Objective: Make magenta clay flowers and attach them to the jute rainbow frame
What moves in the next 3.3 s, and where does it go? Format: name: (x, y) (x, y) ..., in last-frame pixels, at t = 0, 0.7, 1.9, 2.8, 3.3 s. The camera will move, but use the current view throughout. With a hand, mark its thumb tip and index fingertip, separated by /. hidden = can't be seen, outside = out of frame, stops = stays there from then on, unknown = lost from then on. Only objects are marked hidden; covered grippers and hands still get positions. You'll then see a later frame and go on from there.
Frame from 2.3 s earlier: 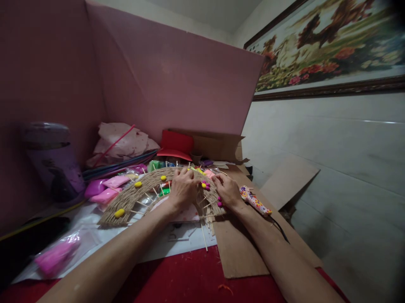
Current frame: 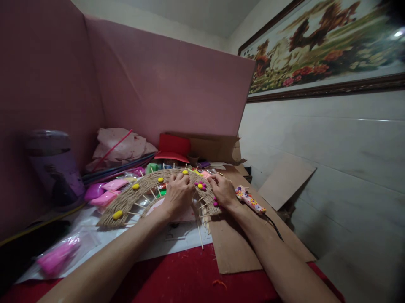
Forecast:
left hand: (194, 188)/(194, 191) (193, 182)/(196, 183) (192, 185)/(196, 185) (177, 208)/(180, 201) (186, 184)/(192, 184)
right hand: (209, 178)/(208, 180) (208, 179)/(208, 181) (208, 178)/(208, 181) (184, 204)/(181, 201) (217, 177)/(217, 182)

